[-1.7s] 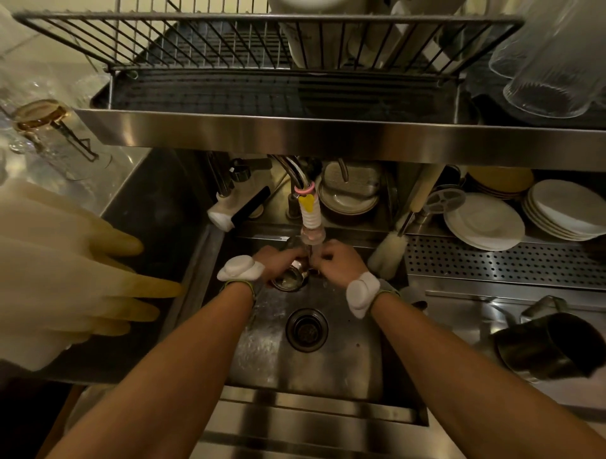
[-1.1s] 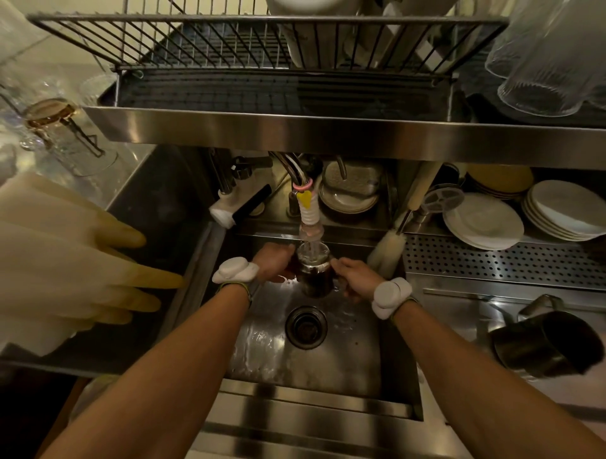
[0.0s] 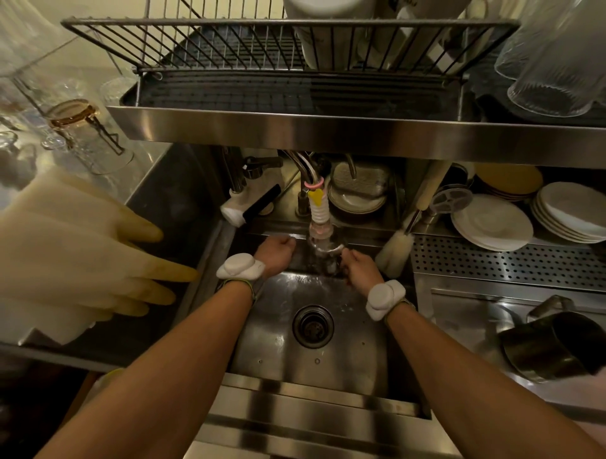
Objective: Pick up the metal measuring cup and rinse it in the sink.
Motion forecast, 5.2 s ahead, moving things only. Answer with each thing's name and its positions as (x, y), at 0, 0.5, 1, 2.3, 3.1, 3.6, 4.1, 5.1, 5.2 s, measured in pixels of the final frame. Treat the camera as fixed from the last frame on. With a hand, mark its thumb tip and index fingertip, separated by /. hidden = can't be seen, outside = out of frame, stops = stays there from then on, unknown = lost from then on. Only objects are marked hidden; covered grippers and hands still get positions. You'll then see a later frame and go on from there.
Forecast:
small metal measuring cup: (327, 257) (309, 257) (314, 243) (314, 252) (334, 303) (327, 276) (332, 305) (316, 277) (317, 289)
left hand: (293, 242)/(299, 253) (285, 240)/(289, 244) (292, 225)/(291, 217) (283, 182)/(269, 168) (282, 270)/(283, 257) (287, 279)/(296, 265) (280, 281)/(292, 268) (318, 311)/(310, 262) (315, 313)/(312, 270)
right hand: (342, 247)/(340, 265) (329, 249)/(331, 266) (329, 244)/(333, 261) (322, 249)/(340, 261) (334, 276)/(345, 304) (335, 273)/(348, 299) (331, 280)/(343, 305) (328, 263)/(340, 295) (327, 267)/(339, 299)

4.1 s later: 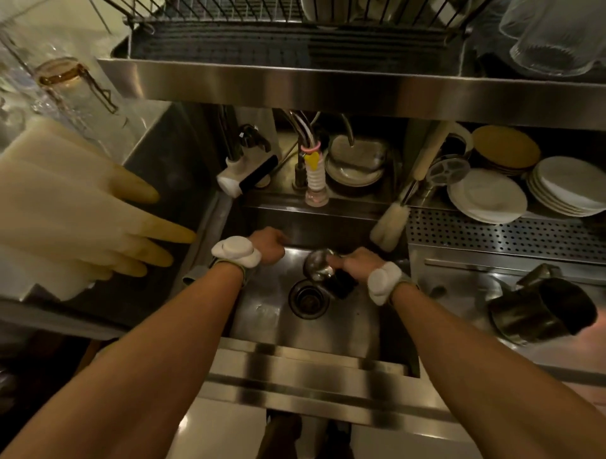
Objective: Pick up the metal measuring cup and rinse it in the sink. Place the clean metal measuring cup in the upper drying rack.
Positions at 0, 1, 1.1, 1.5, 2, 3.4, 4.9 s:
small metal measuring cup: (328, 272) (312, 243) (313, 255) (310, 237) (266, 174) outside outside
left hand: (277, 248)/(289, 237) (314, 275)/(307, 230) (311, 277)/(308, 237) (315, 268)/(297, 215) (270, 219)/(250, 136) outside outside
right hand: (328, 248)/(338, 272) (325, 229)/(336, 260) (323, 233)/(335, 264) (311, 257)/(336, 257) (267, 233)/(290, 145) outside outside

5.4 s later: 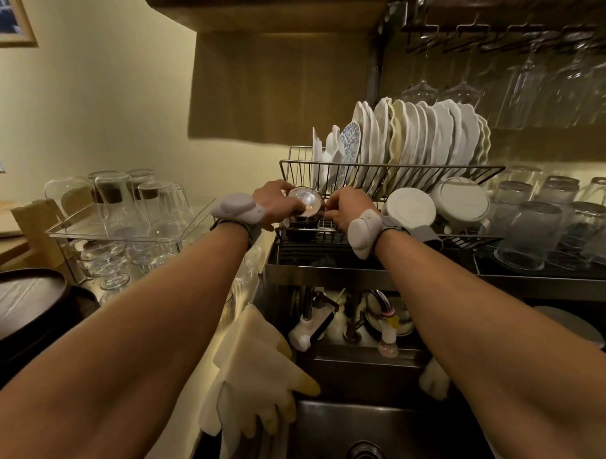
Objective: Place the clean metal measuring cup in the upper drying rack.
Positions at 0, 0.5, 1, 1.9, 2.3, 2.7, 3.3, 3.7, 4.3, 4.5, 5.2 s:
small metal measuring cup: (305, 205) (299, 199) (294, 193) (297, 195) (297, 194) (300, 193) (299, 193) (294, 193) (293, 198) (296, 205) (295, 205)
left hand: (301, 207)/(292, 186) (297, 202)/(285, 205) (290, 191)/(286, 188) (293, 194)/(288, 198) (294, 192)/(288, 198) (296, 199)/(293, 194) (298, 196)/(298, 198) (295, 195)/(290, 199) (292, 191)/(279, 198) (295, 190)/(285, 209) (295, 198)/(283, 194)
right hand: (325, 213)/(325, 211) (311, 216)/(319, 220) (296, 215)/(303, 219) (292, 208)/(299, 202) (296, 203)/(304, 198) (292, 197)/(313, 195) (299, 198)/(308, 193) (300, 192)/(313, 192) (301, 195)/(305, 210) (305, 200)/(308, 212) (304, 198)/(303, 208)

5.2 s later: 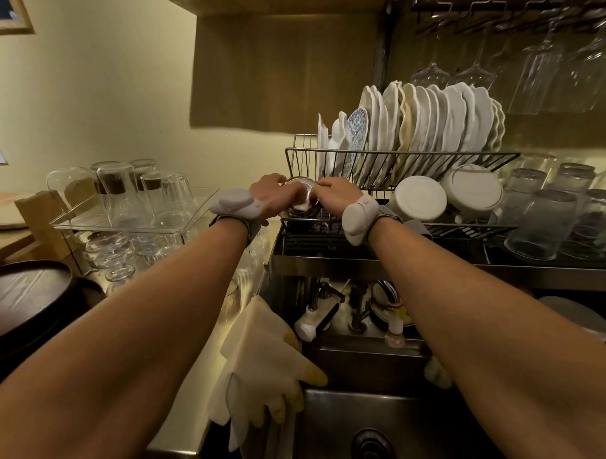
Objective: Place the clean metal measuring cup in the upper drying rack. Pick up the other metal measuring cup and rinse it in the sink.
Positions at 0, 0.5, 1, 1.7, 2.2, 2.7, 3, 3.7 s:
small metal measuring cup: (301, 195) (305, 196) (306, 211) stops
larger dark metal measuring cup: hidden hidden hidden outside outside outside (576, 412) (383, 384)
left hand: (302, 187)/(289, 183) (311, 177)/(288, 168) (378, 241)/(356, 218) (499, 388)/(488, 375) outside/(592, 408) (594, 432)/(557, 398) (555, 426)/(511, 369) (383, 402)/(372, 360)
right hand: (310, 187)/(310, 197) (340, 184)/(339, 202) (398, 261)/(385, 257) (511, 396)/(494, 390) (605, 423)/(591, 401) (594, 424)/(581, 401) (517, 389)/(519, 380) (365, 352)/(379, 368)

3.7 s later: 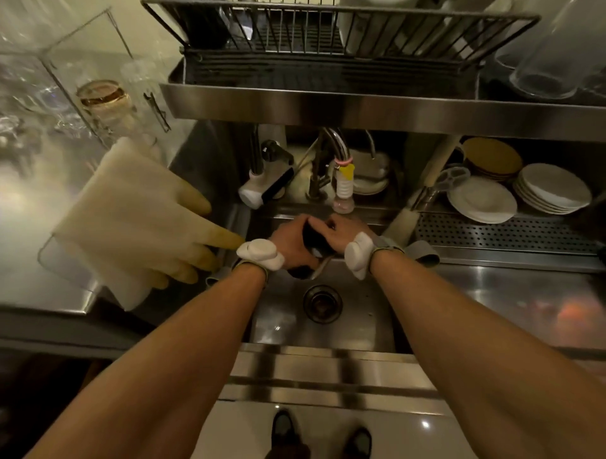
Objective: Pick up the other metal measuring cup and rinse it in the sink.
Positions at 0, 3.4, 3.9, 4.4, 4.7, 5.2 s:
larger dark metal measuring cup: (313, 248) (343, 227) (344, 228) (347, 228) stops
right hand: (305, 217)/(322, 234) (358, 214)/(353, 228) (358, 213)/(354, 229) (360, 214)/(358, 231) (354, 223)/(358, 238) (354, 231)/(361, 243)

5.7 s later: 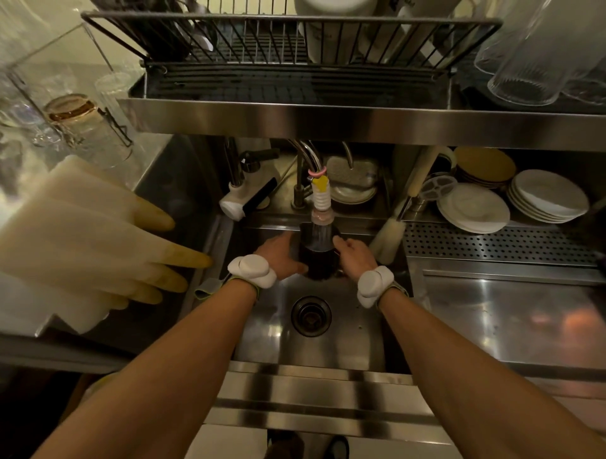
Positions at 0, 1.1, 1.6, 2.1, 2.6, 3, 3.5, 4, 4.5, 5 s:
larger dark metal measuring cup: (319, 251) (317, 250) (317, 249) (332, 254) (346, 249) (321, 260) (311, 252) (305, 254) (322, 247) (319, 261)
left hand: (308, 268)/(300, 236) (303, 275)/(297, 237) (295, 264)/(286, 248) (302, 258)/(294, 246) (297, 261)/(287, 247) (295, 265)/(289, 252) (299, 266)/(294, 249) (309, 242)/(307, 241) (293, 235)/(291, 249) (299, 244)/(294, 245)
right hand: (336, 236)/(337, 257) (330, 249)/(331, 266) (333, 253)/(335, 272) (326, 258)/(342, 268) (333, 258)/(344, 263) (336, 245)/(340, 268) (329, 238)/(331, 258) (323, 233)/(315, 240) (327, 239)/(320, 242) (326, 243)/(331, 256)

